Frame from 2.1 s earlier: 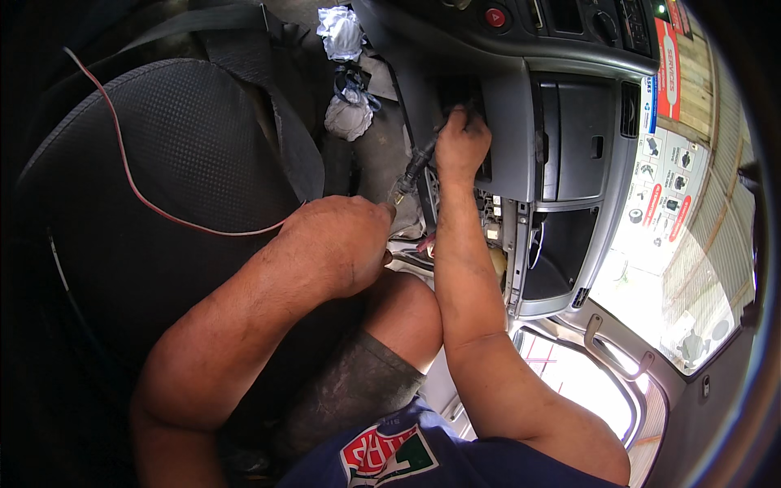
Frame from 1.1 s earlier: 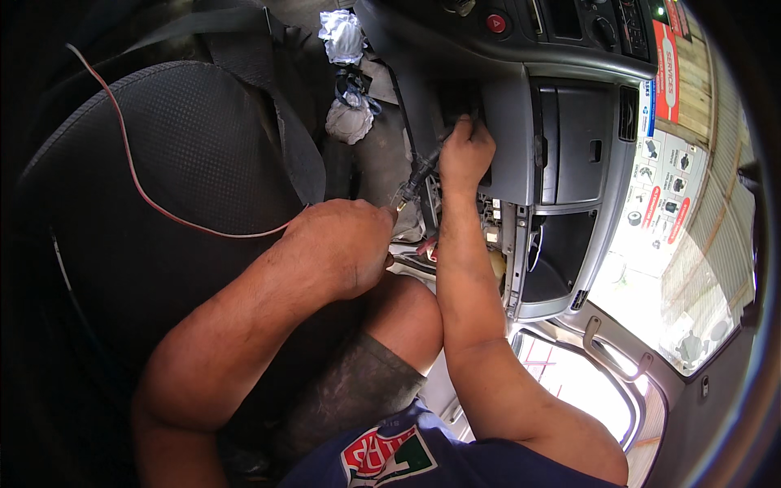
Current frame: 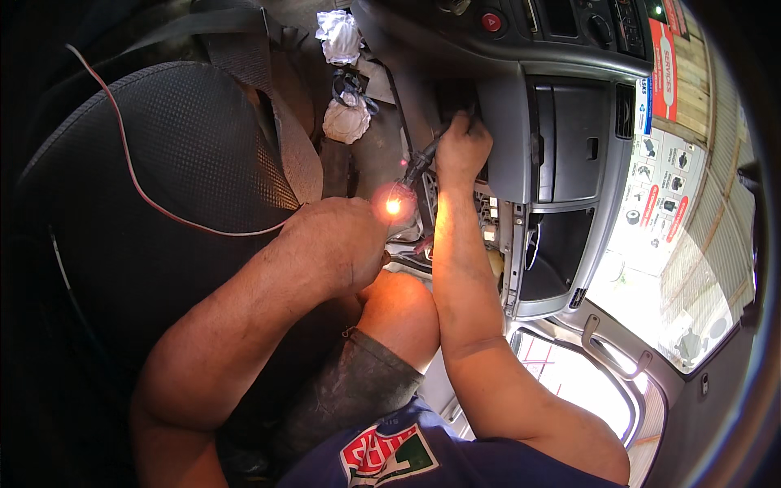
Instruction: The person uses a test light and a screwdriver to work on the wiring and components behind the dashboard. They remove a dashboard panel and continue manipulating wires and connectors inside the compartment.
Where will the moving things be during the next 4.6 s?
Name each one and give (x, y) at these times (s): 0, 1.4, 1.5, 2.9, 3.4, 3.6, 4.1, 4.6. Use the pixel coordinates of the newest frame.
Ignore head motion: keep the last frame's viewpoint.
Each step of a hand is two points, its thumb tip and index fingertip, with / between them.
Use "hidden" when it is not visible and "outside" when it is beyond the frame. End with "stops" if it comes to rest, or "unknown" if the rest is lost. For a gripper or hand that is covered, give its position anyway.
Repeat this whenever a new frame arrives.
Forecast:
black test light with bulb: (421, 162) (429, 182) stops
left hand: (361, 255)/(360, 234) (362, 249)/(366, 236) (362, 249)/(365, 237) (386, 255)/(368, 223) (371, 248)/(367, 226) (376, 254)/(365, 224) (371, 248)/(366, 225) (368, 245)/(368, 224)
right hand: (461, 110)/(455, 121) (465, 128)/(457, 138) stops

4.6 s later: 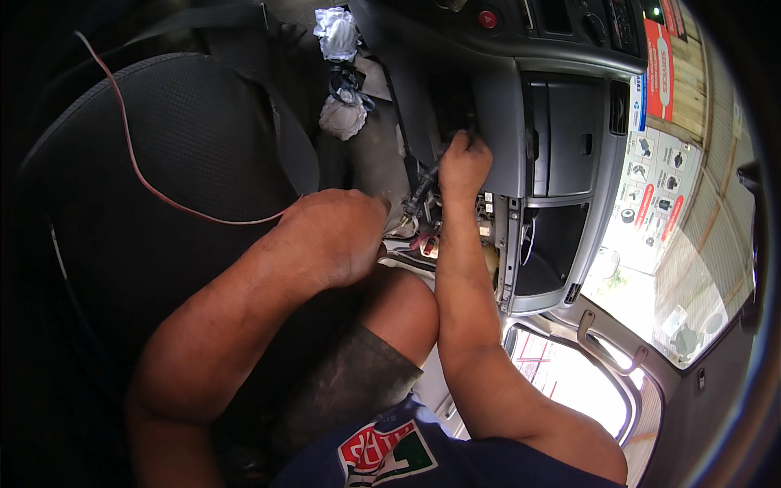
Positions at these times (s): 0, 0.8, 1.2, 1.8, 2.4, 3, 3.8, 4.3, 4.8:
thin red wire: (166, 199) (165, 197) (170, 200) (164, 196) (181, 193) (206, 206) (413, 114) stops
blue-handled screwdriver: (70, 285) (70, 285) (70, 285) (70, 285) (70, 285) (70, 285) (70, 285) (71, 270) (431, 257)
left hand: (364, 240)/(364, 219) (364, 241)/(364, 222) (366, 244)/(363, 226) (372, 248)/(364, 219) (362, 189)/(345, 175) (318, 198)/(301, 169) (280, 267)/(279, 215) (126, 301)/(79, 276) (386, 306)/(387, 259)
right hand: (462, 130)/(456, 138) (463, 130)/(456, 140) (461, 131)/(457, 140) (454, 127)/(448, 139) (418, 240)/(427, 211) (612, 356)/(613, 363) (592, 330)/(587, 326) (582, 322)/(580, 318) (509, 301)/(510, 282)

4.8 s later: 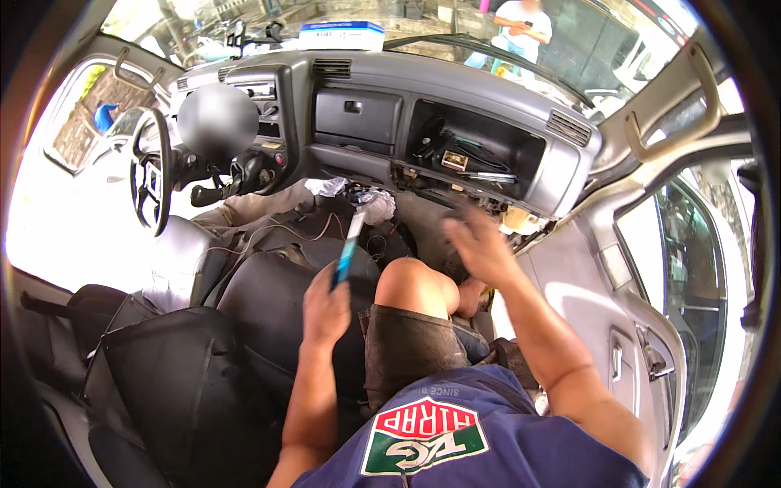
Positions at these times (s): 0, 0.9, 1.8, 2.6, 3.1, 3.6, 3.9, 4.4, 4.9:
blue-handled screwdriver: (348, 251) (399, 213) (394, 209) (394, 207) (390, 210) (393, 223) (480, 247) (492, 242) (492, 243)
left hand: (337, 287)/(331, 267) (400, 229)/(392, 218) (395, 216)/(389, 219) (393, 211)/(385, 212) (388, 219)/(382, 223) (395, 242)/(392, 249) (479, 256)/(471, 258) (496, 249)/(494, 259) (498, 259)/(489, 252)
right hand: (456, 223)/(457, 208) (398, 194)/(407, 196) (397, 184)/(395, 189) (399, 180)/(398, 183) (400, 171)/(400, 171) (455, 161)/(471, 159) (483, 217)/(481, 227) (495, 210)/(491, 221) (492, 212)/(484, 217)

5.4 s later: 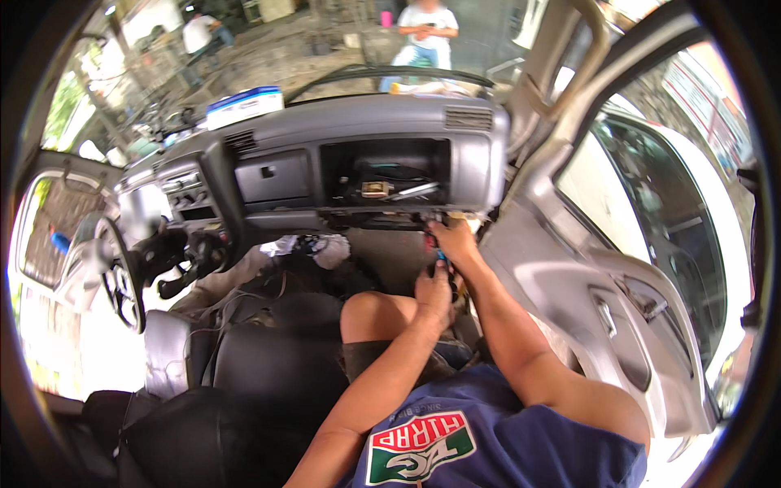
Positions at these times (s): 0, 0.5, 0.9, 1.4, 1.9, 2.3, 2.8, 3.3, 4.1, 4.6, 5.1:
blue-handled screwdriver: (439, 256) (436, 263) (439, 262) (436, 260) (434, 258) (431, 266) (430, 270) (285, 358) (277, 409) stops
black open dashboard storage bin: (386, 173) (386, 173) (386, 173) (386, 173) (386, 173) (386, 173) (386, 173) (387, 171) (386, 204) (318, 298) (253, 367)
left hand: (440, 258)/(448, 267) (452, 255)/(457, 269) (462, 257)/(466, 264) (454, 246)/(463, 251) (444, 251)/(455, 257) (435, 254)/(450, 261) (433, 262)/(445, 274) (296, 370)/(285, 371) (330, 259)/(322, 249) (277, 344)/(265, 331) (239, 406)/(237, 399)
right hand: (431, 221)/(438, 231) (439, 233)/(435, 235) (444, 234)/(444, 230) (444, 226)/(443, 227) (446, 225)/(441, 228) (439, 219)/(435, 228) (439, 210)/(438, 211) (414, 201)/(427, 190) (426, 251)/(417, 236) (388, 345)/(364, 331) (471, 179)/(479, 148)

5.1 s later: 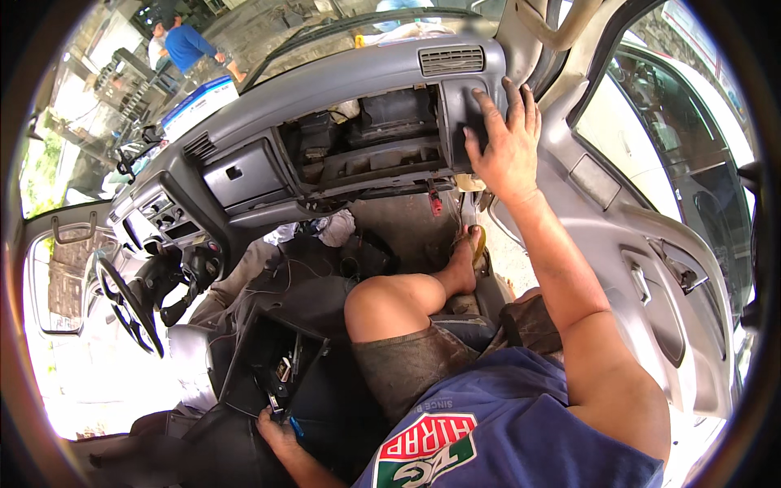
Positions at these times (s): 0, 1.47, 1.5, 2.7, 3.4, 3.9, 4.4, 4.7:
black open dashboard storage bin: (275, 366) (294, 383) (293, 384) (281, 385) (301, 385) stops
left hand: (267, 408)/(264, 400) (282, 412)/(272, 403) (283, 412)/(272, 404) (271, 418)/(271, 412) (283, 418)/(275, 411) stops
right hand: (469, 133)/(473, 94) (497, 141)/(497, 114) (497, 141)/(497, 114) (489, 136)/(489, 111) (502, 132)/(508, 104) stops

